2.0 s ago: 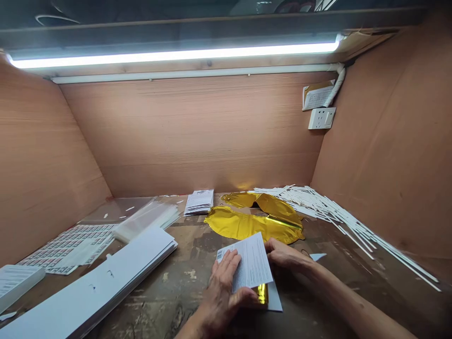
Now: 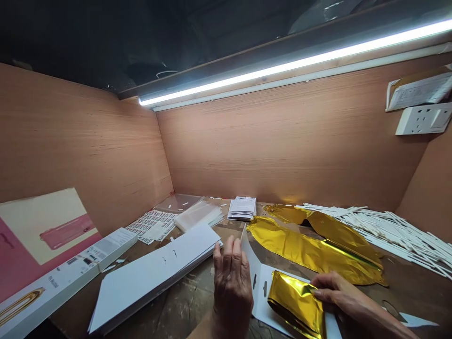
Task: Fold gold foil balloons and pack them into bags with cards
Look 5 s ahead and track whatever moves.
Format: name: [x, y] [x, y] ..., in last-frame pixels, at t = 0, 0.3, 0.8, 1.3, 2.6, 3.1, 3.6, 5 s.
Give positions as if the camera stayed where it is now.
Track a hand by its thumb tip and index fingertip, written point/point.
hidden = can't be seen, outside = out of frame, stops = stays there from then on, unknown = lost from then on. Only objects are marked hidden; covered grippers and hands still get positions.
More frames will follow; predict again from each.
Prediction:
white folding printed card: [261, 287] [261, 284] [285, 298] [307, 310] hidden hidden [288, 237] [287, 333]
white folding printed card: [229, 263] [217, 265] [235, 270] stops
clear plastic bag: hidden hidden hidden hidden [197, 213] [200, 215] [247, 213] [253, 251]
left hand: [241, 265]/[248, 251] [243, 270]/[250, 262] unknown
right hand: [310, 292]/[313, 297] [311, 291]/[311, 296] [312, 292]/[311, 295] [310, 268]/[307, 270] unknown

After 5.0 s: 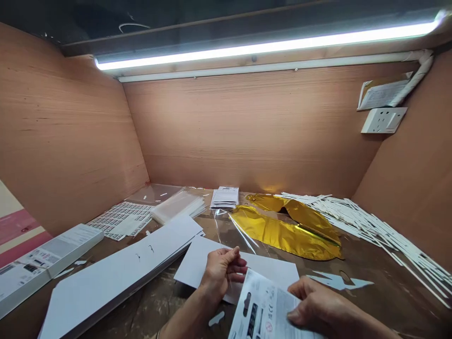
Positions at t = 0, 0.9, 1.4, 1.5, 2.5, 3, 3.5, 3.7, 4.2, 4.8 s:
white folding printed card: [267, 313] [282, 275] [283, 280] [282, 280] [267, 249] [262, 251] [259, 253] [260, 252] [259, 242] [257, 249]
clear plastic bag: [237, 240] [280, 259] [283, 275] [282, 275] [269, 259] [265, 259] [261, 258] [262, 259] [261, 246] [261, 255]
thin white straw: hidden hidden hidden hidden hidden hidden hidden [362, 226] [322, 272] [284, 264]
left hand: [240, 246]/[237, 255] [277, 259]/[281, 259] [274, 278]/[281, 274] [274, 280]/[279, 279] [257, 245]/[248, 242] unknown
right hand: [297, 323]/[289, 304] [310, 270]/[302, 250] [304, 272]/[294, 266] [302, 274]/[293, 271] [282, 259]/[285, 261] [345, 213]/[350, 211] [344, 218]/[350, 221] [360, 223]/[365, 232] [363, 286]/[396, 323] [290, 271]/[289, 263]

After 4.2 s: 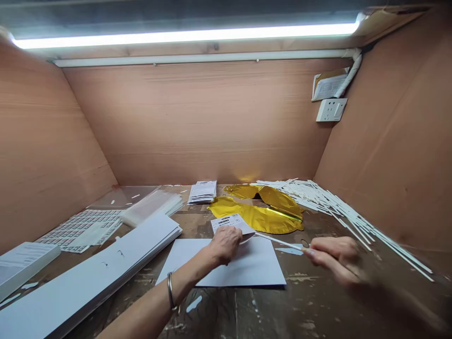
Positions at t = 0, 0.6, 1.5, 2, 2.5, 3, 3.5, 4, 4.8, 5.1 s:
white folding printed card: [232, 228] [232, 235] [231, 237] [233, 238] [231, 241] [231, 243] [232, 246] [232, 245] [220, 205] [208, 189]
clear plastic bag: [234, 232] [235, 239] [235, 244] [237, 246] [237, 249] [235, 254] [233, 249] [232, 247] [220, 206] [208, 190]
thin white straw: [279, 242] [255, 243] hidden hidden hidden hidden hidden hidden hidden hidden
left hand: [234, 242]/[237, 243] [240, 259]/[241, 259] [244, 246]/[242, 231] [244, 248]/[242, 232] [240, 253]/[241, 246] [237, 309]/[239, 266] [227, 267]/[230, 276] [222, 263]/[223, 269] [203, 222]/[200, 219] [197, 191]/[197, 193]
right hand: [306, 246]/[327, 268] [260, 248]/[259, 242] [261, 271]/[259, 275] outside outside [264, 262]/[258, 266] [255, 251]/[259, 261] [251, 256]/[253, 251] [234, 222]/[238, 222] [219, 191]/[220, 194]

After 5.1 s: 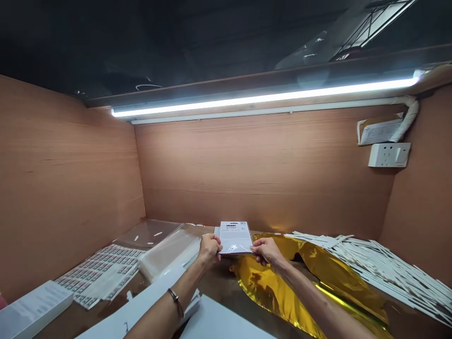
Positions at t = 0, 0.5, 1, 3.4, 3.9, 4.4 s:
gold foil balloon: [290, 299] [290, 299] [292, 298] outside outside outside
left hand: [223, 241]/[223, 242] [245, 237]/[242, 231] unknown
right hand: [249, 244]/[250, 248] [247, 243]/[248, 244] [341, 291]/[341, 295] unknown

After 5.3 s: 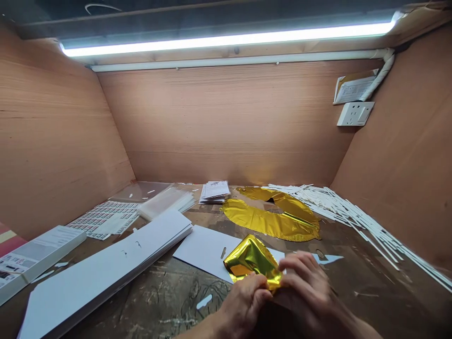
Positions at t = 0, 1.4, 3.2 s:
left hand: [267, 291]/[269, 297] [257, 295]/[258, 257] [250, 270]/[254, 266]
right hand: [288, 285]/[280, 288] [263, 283]/[254, 282] [270, 262]/[273, 257]

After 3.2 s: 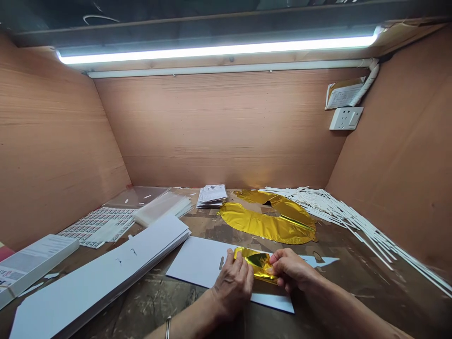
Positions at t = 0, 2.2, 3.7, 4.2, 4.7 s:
white folding printed card: [225, 269] [268, 275] hidden hidden hidden
clear plastic bag: hidden hidden [164, 205] [170, 205] [212, 232]
left hand: [248, 276]/[252, 271] [282, 338]/[270, 270] [172, 198]/[171, 196] [169, 191]/[168, 191] [205, 211]/[203, 215]

